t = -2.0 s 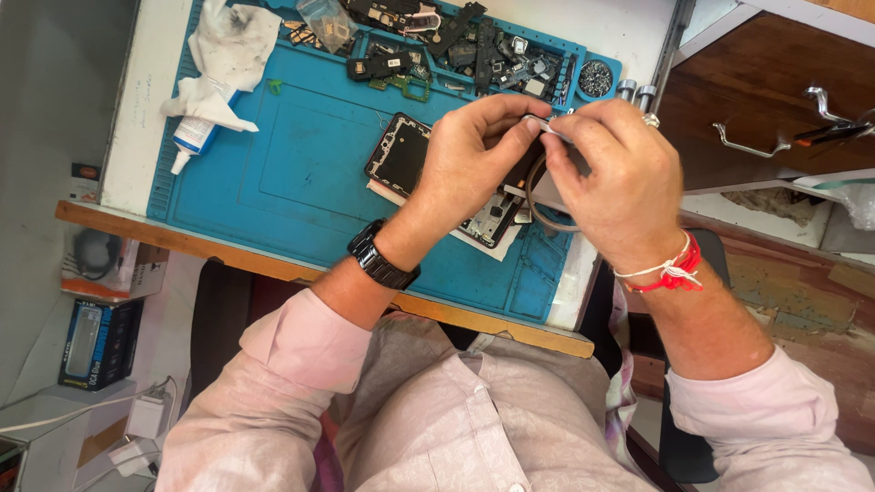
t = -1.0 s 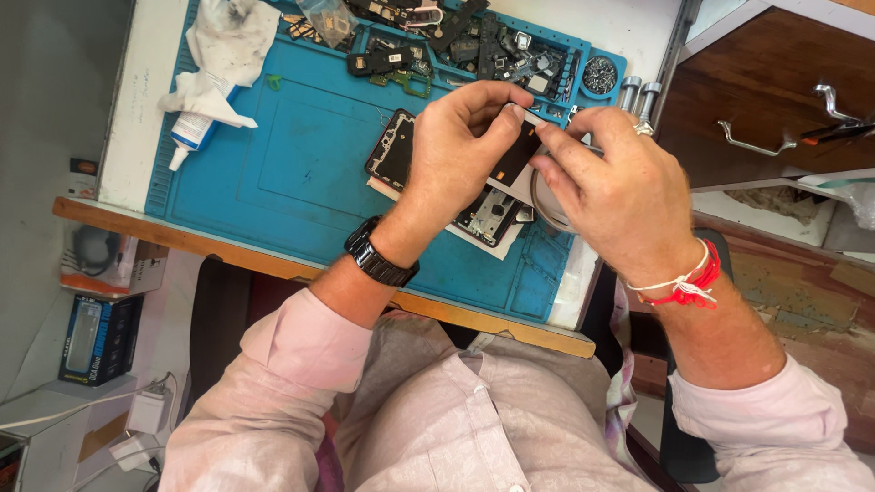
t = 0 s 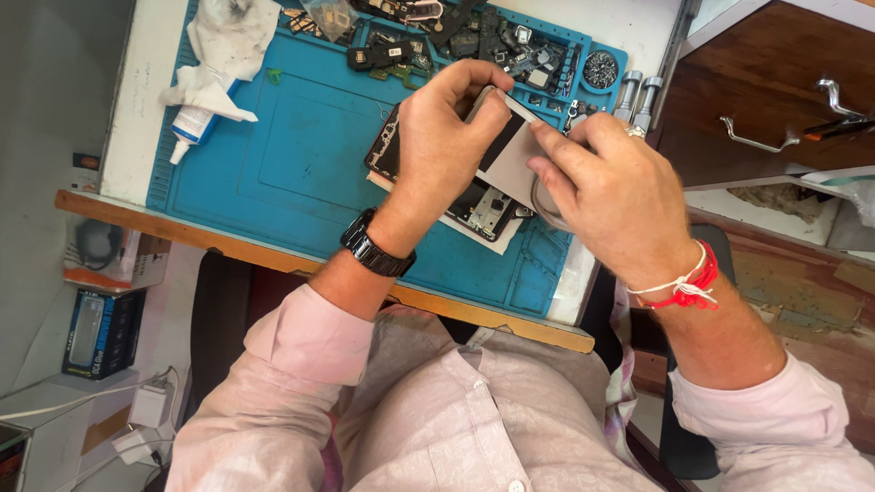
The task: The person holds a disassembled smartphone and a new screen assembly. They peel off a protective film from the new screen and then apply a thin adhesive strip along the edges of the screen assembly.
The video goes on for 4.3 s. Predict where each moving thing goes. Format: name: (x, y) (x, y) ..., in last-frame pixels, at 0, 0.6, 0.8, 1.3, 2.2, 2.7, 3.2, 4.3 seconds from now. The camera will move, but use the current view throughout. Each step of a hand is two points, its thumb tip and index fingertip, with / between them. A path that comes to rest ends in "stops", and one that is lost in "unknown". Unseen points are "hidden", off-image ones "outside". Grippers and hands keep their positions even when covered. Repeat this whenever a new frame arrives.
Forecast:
white-backed phone screen assembly: (517, 159) (516, 153) (513, 150) (516, 151) (519, 151) (537, 165) (523, 187) (504, 192)
thin adhesive tape roll: (558, 200) (561, 206) (570, 205) (573, 208) (583, 199) (618, 197) (601, 202) (606, 199)
left hand: (497, 92)/(504, 80) (485, 88)/(494, 76) (474, 81)/(484, 70) (472, 80)/(482, 69) (465, 75)/(473, 68) (499, 114)/(497, 100) (523, 151)/(529, 144) (526, 149)/(506, 145)
right hand: (534, 168)/(534, 130) (537, 168)/(532, 127) (544, 166)/(540, 134) (545, 167)/(544, 134) (553, 162)/(564, 117) (608, 151)/(603, 120) (584, 161)/(580, 135) (580, 189)/(574, 172)

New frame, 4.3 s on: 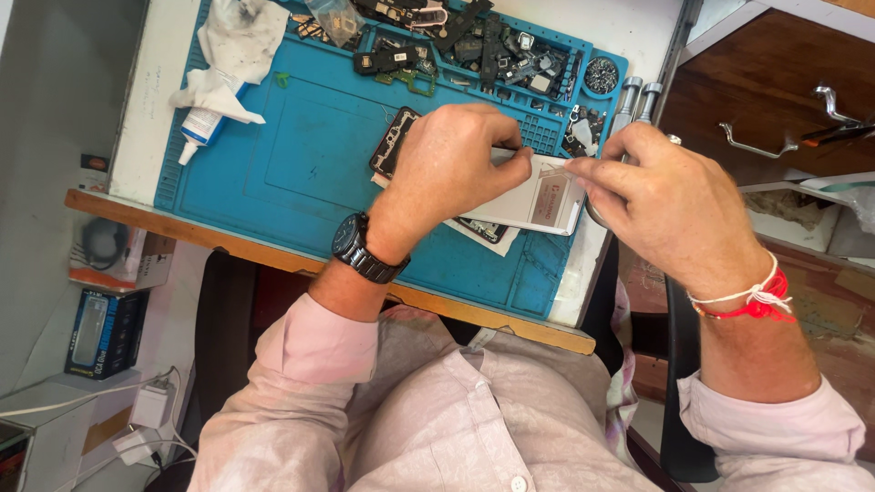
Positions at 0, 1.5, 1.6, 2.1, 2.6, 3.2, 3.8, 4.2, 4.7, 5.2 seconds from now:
white-backed phone screen assembly: (506, 194) (460, 180) (459, 179) (509, 158) (518, 175) (525, 176) (523, 178) (521, 178) (519, 179) (510, 181)
thin adhesive tape roll: (606, 201) hidden hidden (612, 225) (589, 174) (579, 163) (578, 165) (577, 165) (570, 169) (578, 172)
left hand: (528, 152)/(508, 148) (544, 161)/(523, 157) (544, 159)/(522, 157) (504, 81)/(490, 79) (520, 100)/(523, 95) (532, 109)/(538, 86) (538, 112)/(540, 85) (534, 106)/(538, 90) (522, 107)/(528, 95) (524, 115)/(522, 101)
right hand: (581, 191)/(574, 175) (561, 182)/(564, 172) (561, 188)/(562, 172) (604, 181)/(604, 159) (564, 134)/(575, 115) (552, 112)/(564, 105) (552, 113)/(562, 108) (556, 116)/(563, 109) (546, 123)/(555, 109) (562, 134)/(577, 120)

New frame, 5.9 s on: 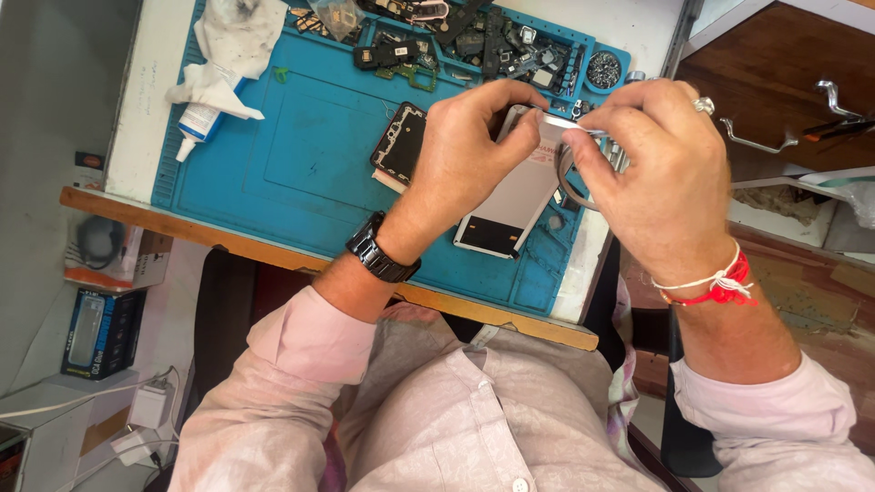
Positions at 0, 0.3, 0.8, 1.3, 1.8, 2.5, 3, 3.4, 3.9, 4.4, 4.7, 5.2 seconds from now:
white-backed phone screen assembly: (513, 183) (513, 184) (512, 188) (511, 186) (516, 175) (507, 146) (532, 134) (549, 145) (545, 145) (535, 145) stops
thin adhesive tape roll: (591, 171) (592, 182) (558, 183) (553, 197) (561, 218) (577, 217) (576, 181) (572, 164) stops
left hand: (535, 116)/(538, 97) (535, 115)/(533, 99) (538, 119)/(535, 103) (532, 114)/(529, 104) (513, 95)/(518, 83) (469, 73)/(468, 64) (467, 79)/(478, 59) (498, 94)/(523, 62) (514, 106)/(531, 64) (521, 94)/(531, 67) (515, 93)/(532, 68) (513, 100)/(532, 71)
right hand: (574, 137)/(591, 132) (574, 139)/(591, 126) (547, 167)/(554, 142) (546, 179)/(544, 151) (541, 225)/(528, 195) (552, 184)/(549, 147) (560, 143)/(565, 123) (555, 122)/(565, 106) (553, 120)/(560, 105) (547, 120)/(556, 104) stops

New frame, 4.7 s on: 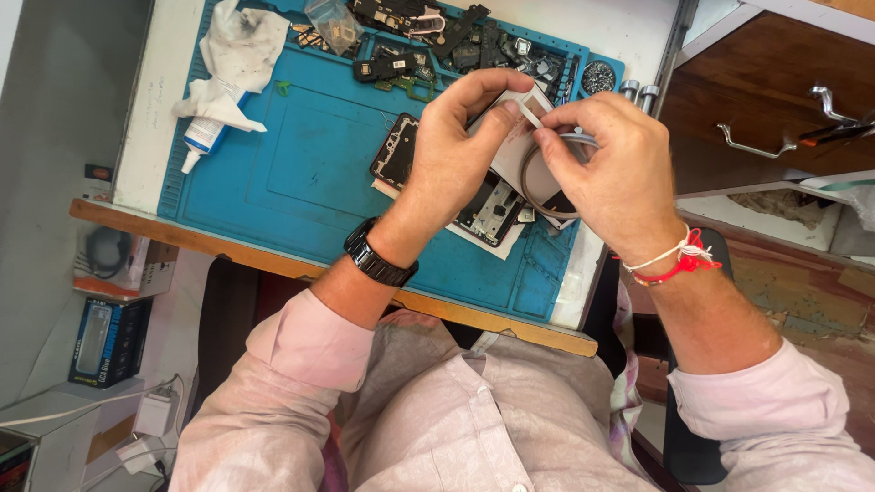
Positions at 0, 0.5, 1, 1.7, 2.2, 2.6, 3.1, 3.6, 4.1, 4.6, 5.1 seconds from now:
white-backed phone screen assembly: (529, 157) (527, 158) (514, 158) (516, 161) (516, 162) (525, 161) (529, 162) (523, 162) (525, 153) (526, 140) (522, 141)
thin adhesive tape roll: (562, 176) (562, 179) (548, 193) (544, 209) (545, 210) (555, 203) (560, 194) (557, 172) (571, 187) (565, 195) (567, 204)
left hand: (510, 107)/(525, 83) (508, 114)/(525, 86) (505, 106)/(512, 83) (502, 110)/(515, 85) (502, 110)/(515, 86) (505, 107)/(515, 88) (505, 107)/(515, 87) (483, 109)/(516, 87) (472, 101)/(500, 68) (500, 122)/(498, 58) (513, 115)/(490, 64)
right hand: (540, 136)/(549, 119) (541, 138)/(548, 123) (528, 157)/(536, 129) (522, 175)/(526, 141) (522, 176)/(525, 142) (544, 146)/(550, 134) (552, 139)/(558, 131) (540, 144)/(558, 135) (567, 150)/(577, 139) (558, 145)/(567, 132) (551, 149)/(565, 144)

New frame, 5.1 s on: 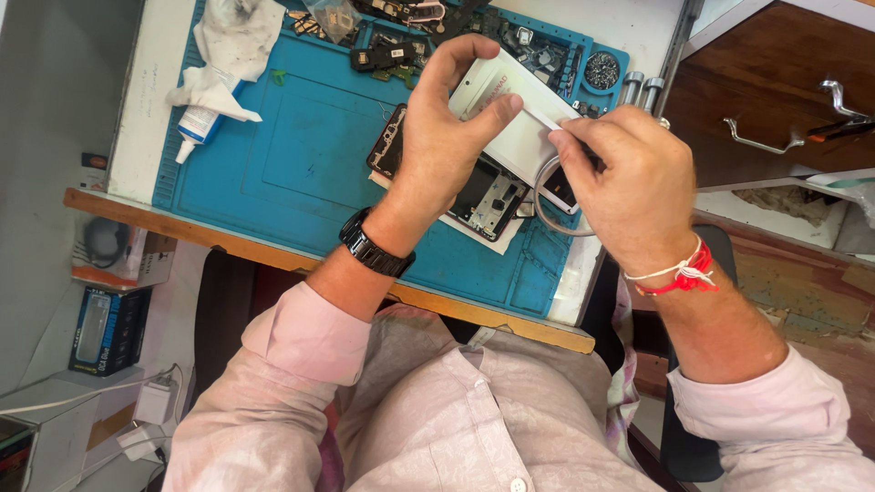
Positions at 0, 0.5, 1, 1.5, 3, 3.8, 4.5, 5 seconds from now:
white-backed phone screen assembly: (525, 130) (521, 131) (516, 132) (515, 131) (488, 104) (488, 195) (459, 150) (523, 101)
thin adhesive tape roll: (570, 195) (567, 202) (569, 213) (570, 213) hidden (581, 195) (613, 136) (574, 192)
left hand: (516, 103)/(493, 49) (508, 99)/(485, 51) (504, 97)/(484, 51) (503, 96)/(484, 50) (448, 67)/(415, 23) (520, 161)/(530, 134) (519, 125)/(500, 112) (491, 61)/(471, 27)
right hand: (554, 138)/(569, 134) (542, 152)/(555, 127) (537, 169)/(534, 132) (536, 171)/(533, 132) (559, 146)/(615, 47) (560, 172)/(558, 101) (554, 175)/(551, 166) (578, 137)/(581, 108)

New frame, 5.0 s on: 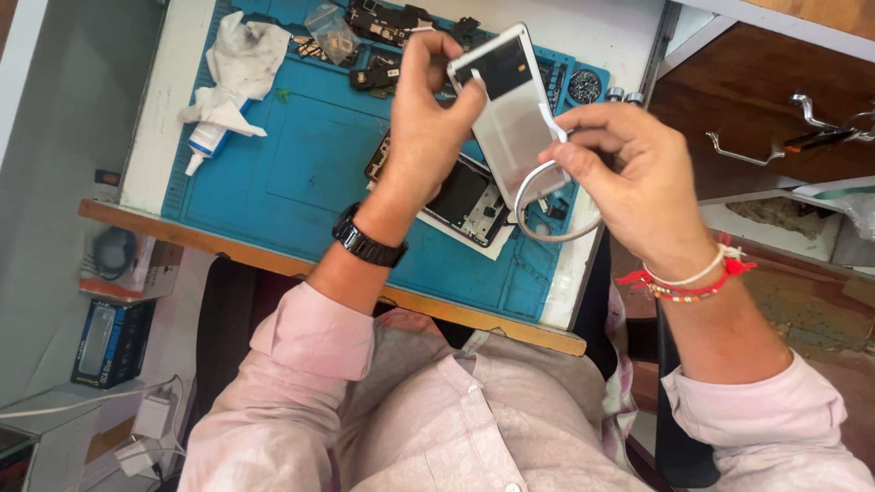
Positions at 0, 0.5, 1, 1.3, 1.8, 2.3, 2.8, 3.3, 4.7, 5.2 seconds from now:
white-backed phone screen assembly: (510, 118) (526, 124) (520, 129) (530, 136) (524, 125) (524, 127) (518, 129) (520, 125) (513, 117) (506, 113)
thin adhesive tape roll: (559, 201) (540, 170) (528, 175) (536, 186) (524, 182) (526, 189) (528, 192) (526, 188) (528, 207) (532, 203)
left hand: (479, 81)/(459, 51) (489, 107)/(492, 69) (502, 105)/(499, 76) (514, 95)/(506, 74) (498, 87)/(489, 65) (498, 83)/(496, 62) (501, 81)/(497, 64) (498, 77)/(495, 59) (480, 76)/(488, 62) (467, 71)/(466, 53)
right hand: (561, 149)/(563, 122) (521, 131)/(528, 115) (517, 124)/(523, 110) (522, 129)/(531, 113) (506, 125)/(506, 94) (509, 141)/(508, 112) (509, 148)/(510, 110) (503, 146)/(506, 106) (483, 165)/(500, 118) (493, 180)/(496, 112)

